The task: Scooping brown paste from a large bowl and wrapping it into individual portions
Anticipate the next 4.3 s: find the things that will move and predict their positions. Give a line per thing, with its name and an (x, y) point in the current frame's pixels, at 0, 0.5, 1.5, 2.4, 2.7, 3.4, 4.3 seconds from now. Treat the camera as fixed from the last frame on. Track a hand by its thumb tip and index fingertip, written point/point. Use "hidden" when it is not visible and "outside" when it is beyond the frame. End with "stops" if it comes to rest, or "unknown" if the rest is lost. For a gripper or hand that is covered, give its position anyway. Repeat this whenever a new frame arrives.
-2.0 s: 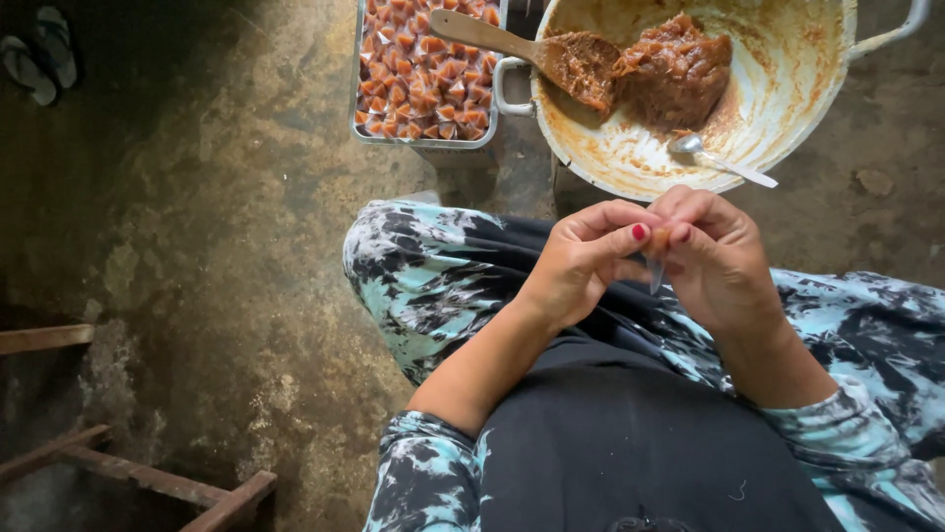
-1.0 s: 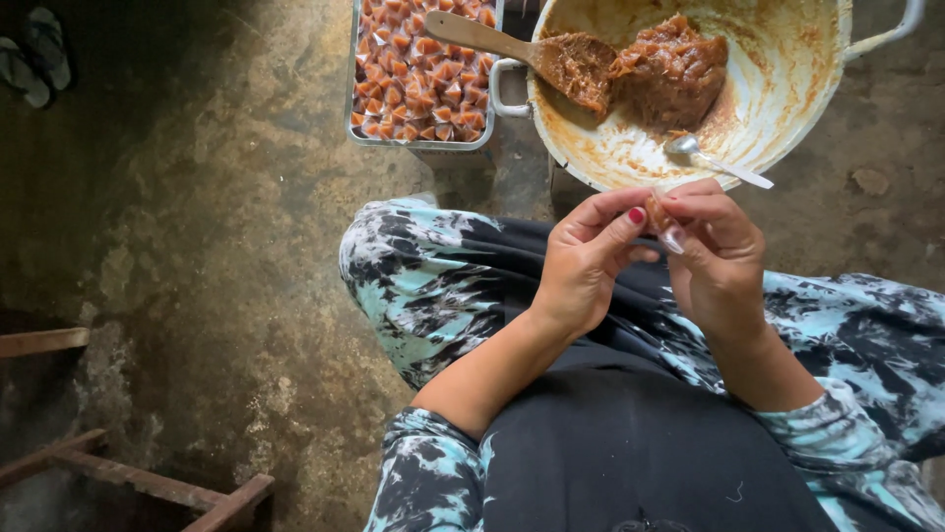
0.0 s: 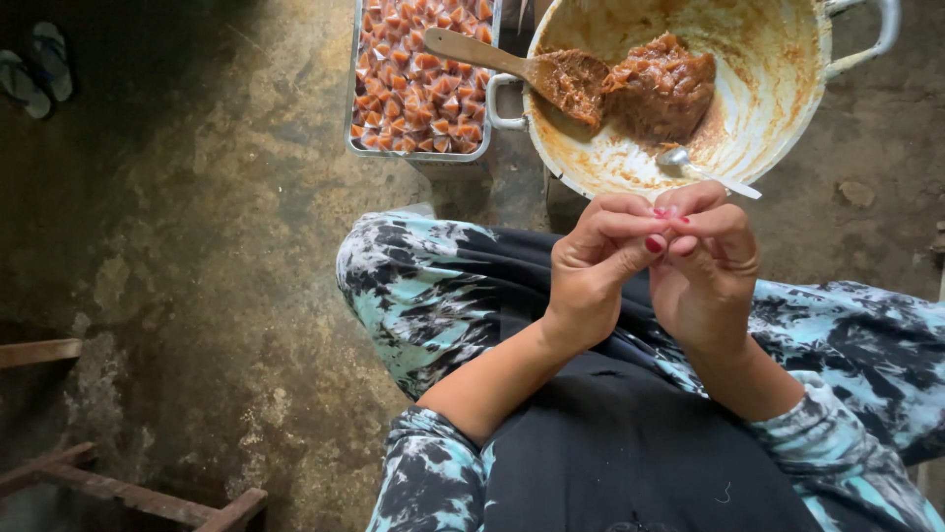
small metal spoon: (700, 173) (700, 173) (700, 173) (700, 173) (700, 173) (700, 173) (660, 130)
brown paste portion in clear plastic wrapper: (667, 228) (657, 222) (664, 220) (666, 227) (667, 222) (546, 169) hidden
left hand: (658, 240)/(656, 218) (632, 217)/(628, 194) (646, 219)/(641, 179) (654, 241)/(652, 219) (652, 236)/(653, 217) (535, 175)/(530, 163) (589, 208)/(590, 213)
right hand: (684, 238)/(678, 224) (684, 214)/(666, 208) (726, 207)/(685, 166) (678, 236)/(673, 230) (682, 228)/(675, 223) (673, 196)/(675, 178) (696, 158)/(671, 138)

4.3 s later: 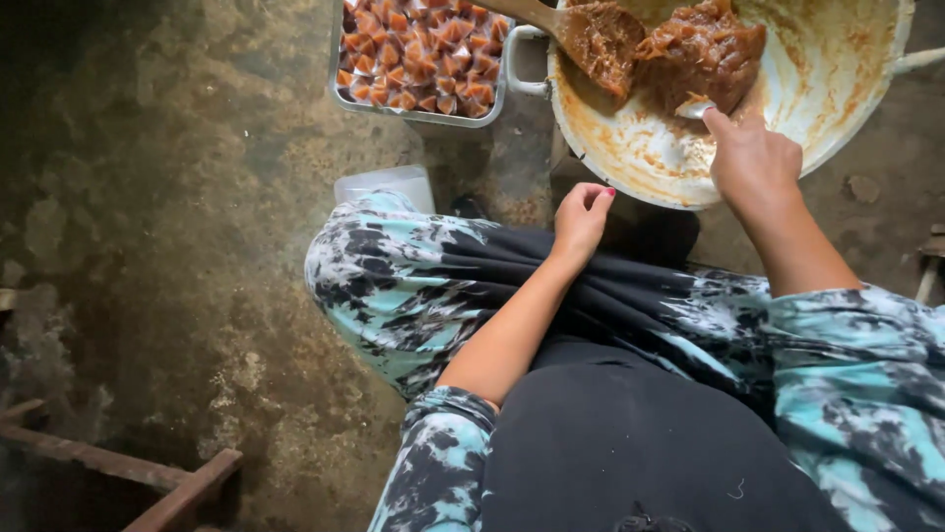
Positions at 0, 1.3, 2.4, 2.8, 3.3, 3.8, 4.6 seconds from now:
small metal spoon: (706, 114) (679, 101) (684, 117) (681, 114) (696, 122) (678, 149) (681, 137)
right hand: (736, 148)/(709, 121) (694, 122)/(695, 118) (697, 129)/(700, 129) (704, 130)/(704, 128) (723, 140)/(721, 134) (691, 156)/(688, 157) (702, 153)/(704, 154)

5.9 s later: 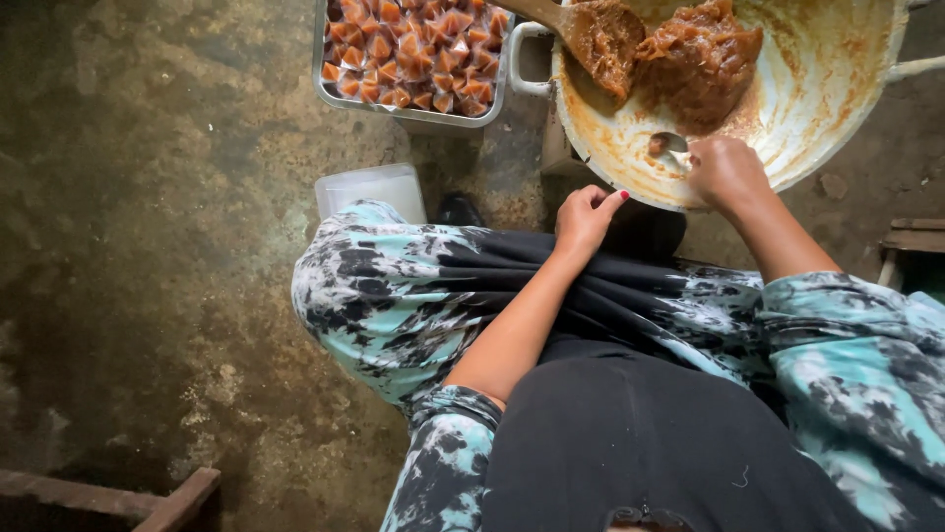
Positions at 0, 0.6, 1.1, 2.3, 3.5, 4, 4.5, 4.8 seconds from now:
small metal spoon: (682, 151) (704, 150) (743, 172) (809, 221) (762, 283) (795, 246) (713, 151) (753, 206)
brown paste portion in clear plastic wrapper: hidden hidden hidden (701, 270) (734, 268) (709, 252) (638, 251) (635, 238)
left hand: (626, 195)/(612, 207) (622, 227)/(630, 225) (551, 334)/(555, 333) (681, 267)/(699, 243) (730, 287)/(706, 217) (707, 270)/(681, 202) (623, 272)/(615, 224) (609, 232)/(615, 218)
right hand: (698, 164)/(692, 168) (720, 170)/(707, 163) (748, 188)/(739, 177) (792, 242)/(804, 230) (751, 282)/(760, 260) (768, 262)/(787, 249) (728, 165)/(722, 151) (688, 221)/(671, 209)

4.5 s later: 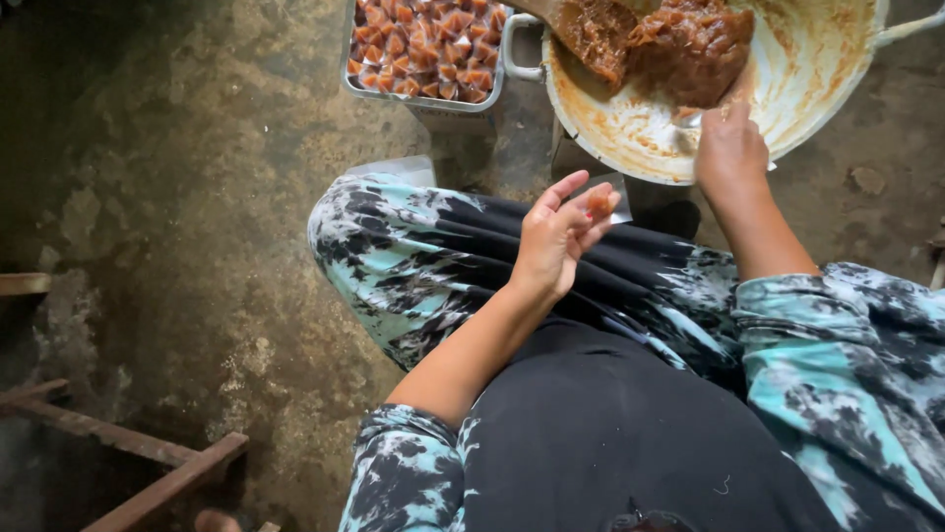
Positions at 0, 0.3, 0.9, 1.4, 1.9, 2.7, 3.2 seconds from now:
small metal spoon: (698, 123) (716, 156) stops
brown paste portion in clear plastic wrapper: (604, 202) (601, 189) (612, 204) (638, 198) (653, 185) (708, 210) (725, 221)
left hand: (587, 220)/(584, 180) (574, 183)/(583, 172) (591, 189)/(596, 185) (629, 223)/(632, 175) (659, 198)/(661, 169) (690, 215)/(700, 185) (704, 232)/(714, 198)
right hand: (717, 137)/(713, 125) (656, 176)/(643, 167) (640, 209)/(622, 192) (670, 209)/(646, 169) (686, 206)/(702, 197) (724, 211)/(702, 143) (758, 218)/(692, 149)

